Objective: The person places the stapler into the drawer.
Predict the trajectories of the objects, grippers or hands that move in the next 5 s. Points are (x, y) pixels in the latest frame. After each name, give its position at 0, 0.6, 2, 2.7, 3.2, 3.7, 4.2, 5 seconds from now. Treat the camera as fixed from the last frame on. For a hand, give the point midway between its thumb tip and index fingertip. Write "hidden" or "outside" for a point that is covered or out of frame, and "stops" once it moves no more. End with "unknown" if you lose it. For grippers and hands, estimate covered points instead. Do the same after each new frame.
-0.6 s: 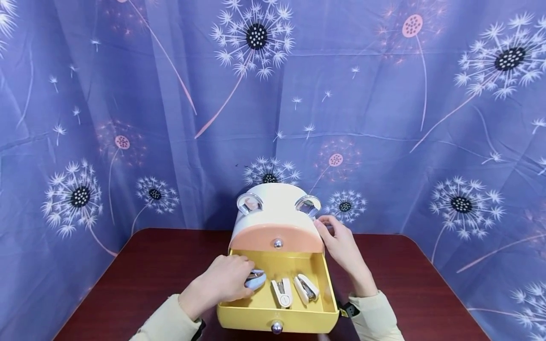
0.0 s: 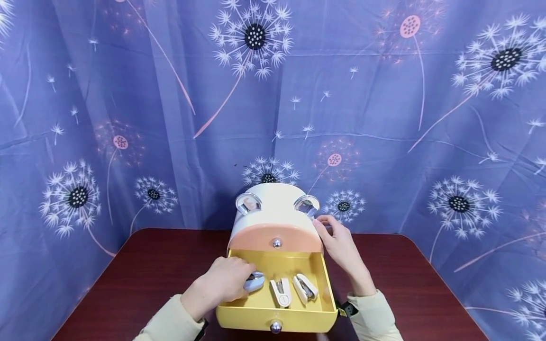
yellow drawer with silver knob: (276, 301) (276, 301) (276, 302) (277, 300) (277, 288) (276, 275) (276, 267) (277, 261)
left hand: (250, 286) (263, 276) (275, 331) (277, 329) (274, 313) (274, 293) (276, 278) (276, 269)

